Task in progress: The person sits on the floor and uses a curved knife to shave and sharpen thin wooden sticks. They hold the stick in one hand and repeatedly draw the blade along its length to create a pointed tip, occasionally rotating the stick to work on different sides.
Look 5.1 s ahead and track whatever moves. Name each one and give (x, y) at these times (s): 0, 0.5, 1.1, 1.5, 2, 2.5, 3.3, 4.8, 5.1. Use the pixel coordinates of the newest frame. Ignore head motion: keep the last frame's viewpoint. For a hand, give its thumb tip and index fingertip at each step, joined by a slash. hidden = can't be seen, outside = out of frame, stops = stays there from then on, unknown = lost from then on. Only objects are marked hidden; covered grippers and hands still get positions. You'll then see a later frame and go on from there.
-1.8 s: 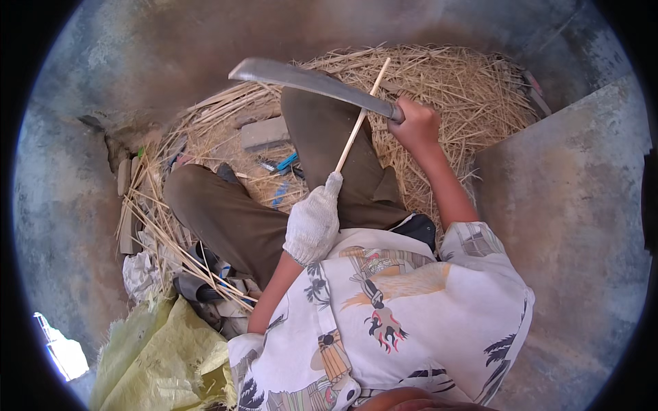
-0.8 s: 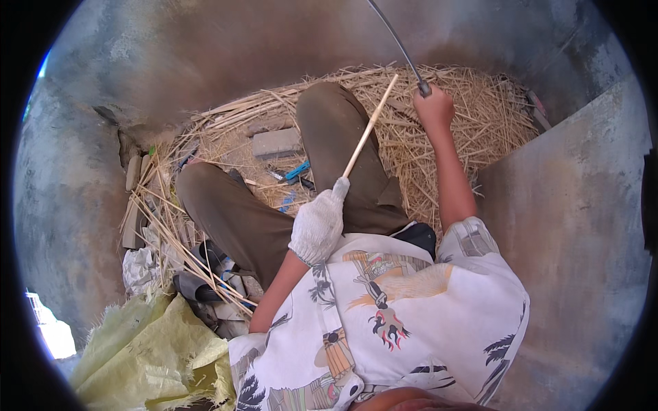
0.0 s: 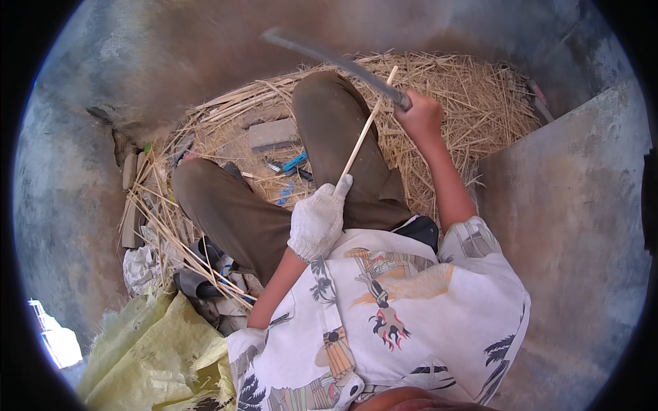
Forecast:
curved steel machete knife: (344, 64) (356, 44) (403, 39) (364, 45) (380, 41) (370, 45) (361, 46) (380, 44) (378, 47)
left hand: (336, 201)/(345, 177) (338, 199)/(345, 176) (336, 201)/(344, 177) (332, 200)/(340, 178) (335, 199)/(341, 175) (345, 199)/(352, 184) (342, 199)/(348, 182) (350, 190)/(338, 203) (346, 194)/(340, 199)
right hand: (398, 102)/(403, 105) (402, 91)/(408, 95) (414, 87)/(417, 91) (405, 95)/(411, 99) (411, 95)/(415, 97) (408, 103)/(414, 105) (399, 103)/(402, 104) (414, 97)/(420, 103) (414, 95)/(419, 100)

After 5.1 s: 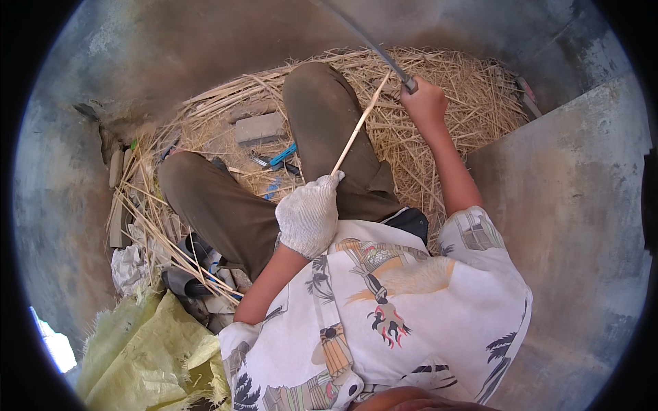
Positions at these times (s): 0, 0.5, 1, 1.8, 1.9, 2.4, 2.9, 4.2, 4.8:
curved steel machete knife: (370, 41) (335, 66) (344, 45) (398, 22) (348, 45) (332, 43) (330, 52) (330, 60) (361, 30)
thin bamboo stick: (349, 146) (341, 144) (337, 140) (342, 141) stops
left hand: (336, 187)/(330, 192) (322, 192)/(327, 178) (321, 189)/(326, 178) (326, 186)/(327, 179) (327, 186)/(328, 181) (325, 187)/(330, 178) (325, 187)/(331, 176) (326, 188)/(326, 179) (324, 189)/(330, 171)
right hand: (405, 89)/(409, 95) (389, 109)/(396, 111) (387, 91)/(391, 91) (408, 66)/(411, 72) (391, 86)/(397, 91) (389, 81)/(395, 87) (386, 89)/(394, 93) (394, 95)/(399, 98) (397, 79)/(402, 84)

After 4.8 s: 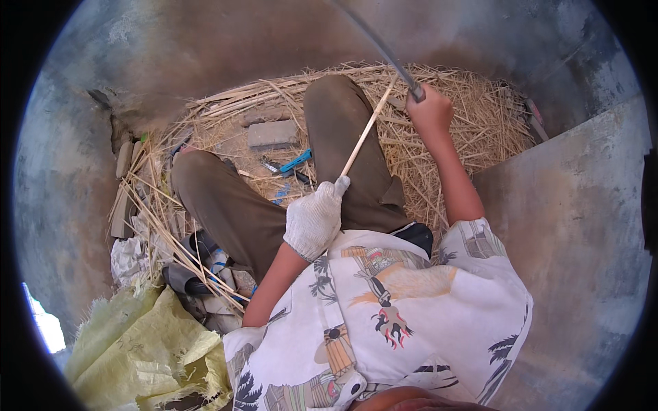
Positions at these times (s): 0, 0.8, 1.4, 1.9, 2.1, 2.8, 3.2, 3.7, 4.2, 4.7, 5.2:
curved steel machete knife: (378, 44) (352, 71) (407, 48) (344, 83) (352, 55) (345, 13) (275, 6) (256, 59) (307, 23) (316, 14) (252, 77)
thin bamboo stick: (356, 150) (356, 156) (354, 155) (353, 155) (353, 154) (304, 127) (275, 129) (274, 146) (282, 174) (271, 170) (274, 184)
left hand: (334, 197)/(341, 180) (343, 193)/(338, 190) (343, 191)/(337, 190) (335, 194)/(333, 190) (336, 194)/(335, 191) (303, 186)/(296, 181) (272, 85)/(287, 97) (275, 68)/(292, 78) (291, 82)/(301, 106) (270, 76)/(275, 106) (287, 99)/(281, 96)
right hand: (410, 95)/(414, 99) (408, 110)/(415, 113) (421, 95)/(424, 99) (408, 104)/(413, 108) (403, 100)/(407, 105) (367, 44)/(373, 48) (310, 36)/(318, 41) (323, 50)/(325, 44) (335, 45)/(340, 42) (329, 43)/(336, 50) (319, 67)/(322, 61)

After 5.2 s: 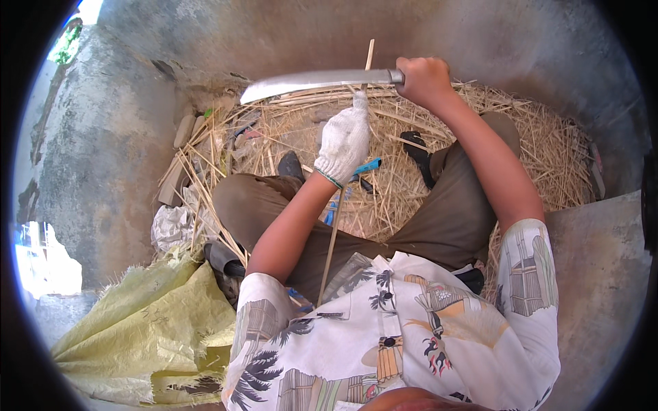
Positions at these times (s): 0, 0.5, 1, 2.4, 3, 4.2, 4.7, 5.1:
curved steel machete knife: (331, 78) (343, 40) (354, 23) (337, 32) (429, 13) (368, 14) (402, 17) (316, 70)
thin bamboo stick: (341, 193) (347, 204) (346, 207) (356, 174) (361, 182) (350, 185) (349, 180) (345, 184)
left hand: (368, 110)/(361, 104) (374, 119)/(369, 106) (374, 116)/(369, 105) (359, 93)/(366, 122) (373, 91)/(384, 122) (357, 90)/(365, 115) (357, 88)/(370, 106) (353, 90)/(363, 113)
right hand: (402, 79)/(405, 74) (405, 71)/(409, 67) (407, 62)/(414, 62) (400, 65)/(408, 63) (422, 44)/(426, 54) (410, 49)/(416, 50) (413, 45)/(419, 53) (390, 71)/(395, 65)

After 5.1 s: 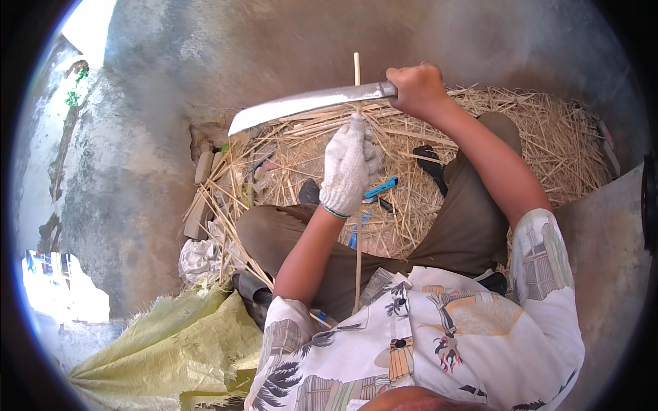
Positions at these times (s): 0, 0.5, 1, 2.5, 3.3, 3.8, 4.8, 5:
curved steel machete knife: (321, 99) (448, 5) (309, 86) (316, 86) (328, 63) (333, 55) (322, 79) (325, 87)
left hand: (356, 114)/(369, 136) (347, 116)/(364, 134) (350, 113)/(367, 134) (364, 136)/(359, 117) (369, 129)/(366, 116) (372, 141)/(369, 123) (361, 128)/(358, 119) (366, 128)/(362, 124)
right hand: (390, 90)/(395, 83) (442, 34)/(444, 43) (390, 88)/(396, 83) (394, 86)/(400, 81) (398, 80)/(404, 75) (399, 79)/(403, 74) (394, 89)/(399, 82) (395, 89)/(399, 82)

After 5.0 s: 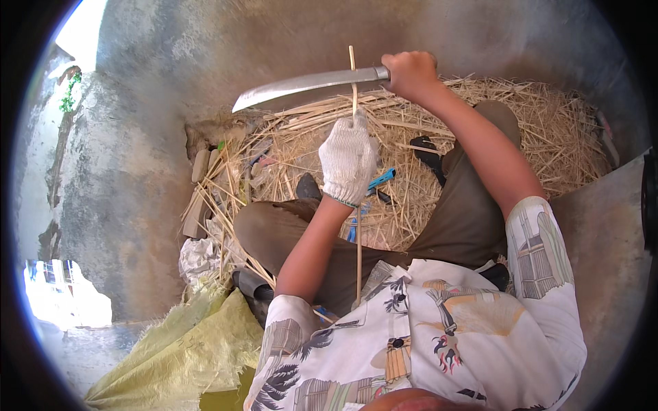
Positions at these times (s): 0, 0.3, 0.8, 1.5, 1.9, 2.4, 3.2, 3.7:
curved steel machete knife: (319, 81) (322, 83) (321, 44) (315, 58) (318, 88) (314, 62) (370, 10) (311, 73)
thin bamboo stick: (360, 209) (362, 217) (361, 193) (366, 200) (364, 213) (364, 209) (366, 188) (359, 197)
left hand: (362, 121)/(357, 117) (367, 137)/(362, 120) (359, 102)/(372, 123) (366, 108)/(377, 126) (368, 110)/(376, 129) (361, 109)/(373, 128) (365, 104)/(379, 123) (345, 102)/(351, 137)
right hand: (390, 81)/(394, 73) (393, 77)/(397, 72) (395, 73)/(401, 74) (390, 72)/(397, 71) (393, 82)/(398, 78) (389, 74)/(395, 73) (402, 54)/(406, 58) (387, 75)/(392, 71)

